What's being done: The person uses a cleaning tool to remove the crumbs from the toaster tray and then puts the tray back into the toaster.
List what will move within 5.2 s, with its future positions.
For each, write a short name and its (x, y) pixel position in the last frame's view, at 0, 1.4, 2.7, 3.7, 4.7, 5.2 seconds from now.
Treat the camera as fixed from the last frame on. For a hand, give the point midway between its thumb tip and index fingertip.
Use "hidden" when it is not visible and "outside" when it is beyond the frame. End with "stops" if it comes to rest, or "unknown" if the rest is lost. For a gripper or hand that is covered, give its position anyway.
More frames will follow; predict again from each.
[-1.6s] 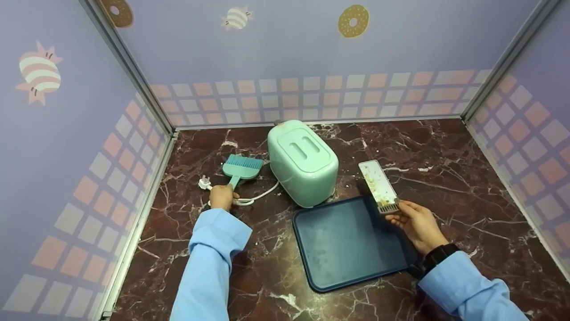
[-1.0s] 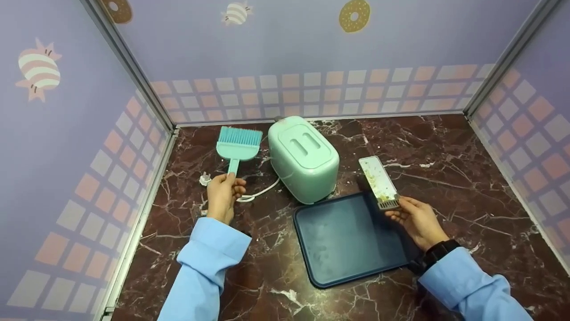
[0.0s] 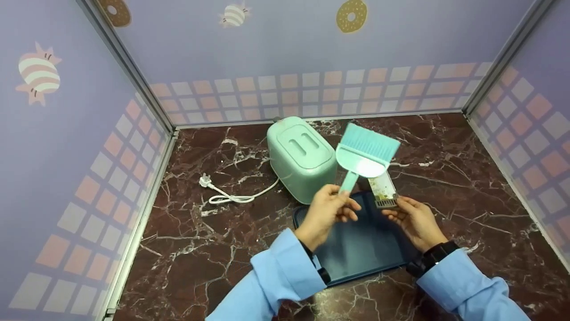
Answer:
teal hand brush: (363, 159) (366, 213) (352, 232) (354, 235) (354, 235) (348, 233)
metal toaster crumb tray: (382, 186) (392, 174) (391, 174) (372, 174) (355, 177) (348, 188)
left hand: (345, 187) (337, 232) (329, 228) (363, 197) (334, 189) (323, 195)
right hand: (391, 194) (399, 190) (397, 189) (376, 193) (367, 203) (348, 228)

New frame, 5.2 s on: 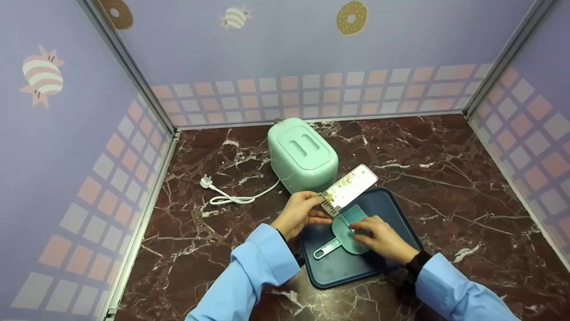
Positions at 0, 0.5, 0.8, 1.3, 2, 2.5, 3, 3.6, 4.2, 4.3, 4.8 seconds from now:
teal hand brush: (348, 234) (346, 227) (353, 223) (367, 217) (377, 209) (403, 183) (375, 184) (360, 194) (385, 188) (390, 187) (402, 183)
metal toaster crumb tray: (348, 189) (345, 192) (343, 193) (342, 193) (338, 196) (338, 210) (346, 218) (352, 224) (350, 220) stops
left hand: (323, 196) (319, 196) (317, 197) (316, 198) (311, 200) (309, 208) (318, 214) stops
right hand: (348, 229) (333, 245) (337, 242) (350, 236) (374, 209) (413, 171) (389, 173) (371, 184) (396, 177) (401, 177) (414, 171)

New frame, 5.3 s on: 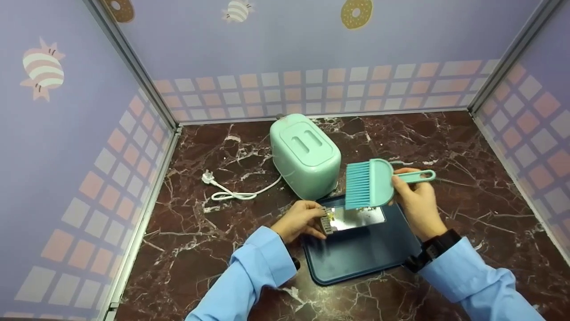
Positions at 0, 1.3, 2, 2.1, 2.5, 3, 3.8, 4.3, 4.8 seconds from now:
teal hand brush: (377, 183) (388, 194) (409, 183) (404, 182) (368, 193) (355, 204) (382, 201) (395, 199) (405, 197)
metal toaster crumb tray: (353, 218) (349, 217) (351, 215) (352, 215) (352, 221) (327, 223) (344, 216) (349, 215) (349, 213)
right hand: (390, 171) (399, 178) (422, 169) (419, 168) (381, 178) (367, 185) (393, 183) (407, 181) (416, 179)

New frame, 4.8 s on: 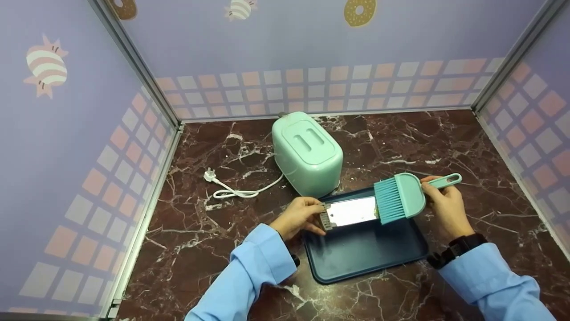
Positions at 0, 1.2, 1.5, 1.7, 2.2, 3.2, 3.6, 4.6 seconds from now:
teal hand brush: (407, 196) (406, 184) (402, 190) (403, 192) (409, 197) (387, 181) (366, 184) (387, 185)
right hand: (418, 178) (421, 176) (416, 181) (418, 183) (425, 186) (402, 169) (379, 174) (399, 173)

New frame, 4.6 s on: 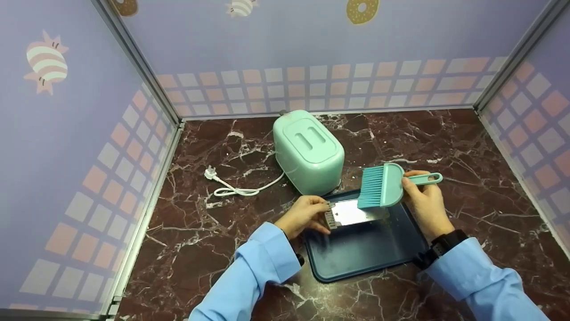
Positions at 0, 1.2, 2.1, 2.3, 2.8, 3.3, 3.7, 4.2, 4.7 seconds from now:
teal hand brush: (388, 185) (399, 177) (371, 190) (379, 189) (404, 186) (420, 180) (394, 177) (367, 193) (375, 196)
metal toaster crumb tray: (354, 213) (355, 209) (358, 216) (345, 213) (354, 207) (356, 206) (356, 207) (334, 213) (339, 210)
right hand: (401, 172) (415, 167) (382, 180) (391, 177) (417, 174) (434, 169) (410, 169) (381, 181) (386, 180)

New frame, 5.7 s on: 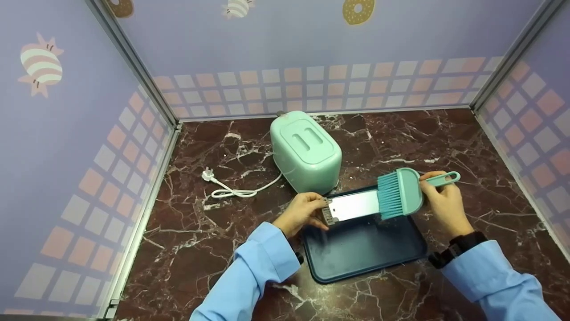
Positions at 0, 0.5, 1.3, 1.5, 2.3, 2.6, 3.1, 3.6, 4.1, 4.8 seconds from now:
teal hand brush: (406, 192) (414, 188) (402, 180) (402, 185) (410, 193) (415, 194) (416, 180) (394, 175) (370, 180) (380, 185)
right hand: (417, 175) (425, 174) (413, 173) (415, 176) (424, 182) (428, 181) (431, 168) (408, 164) (383, 170) (392, 172)

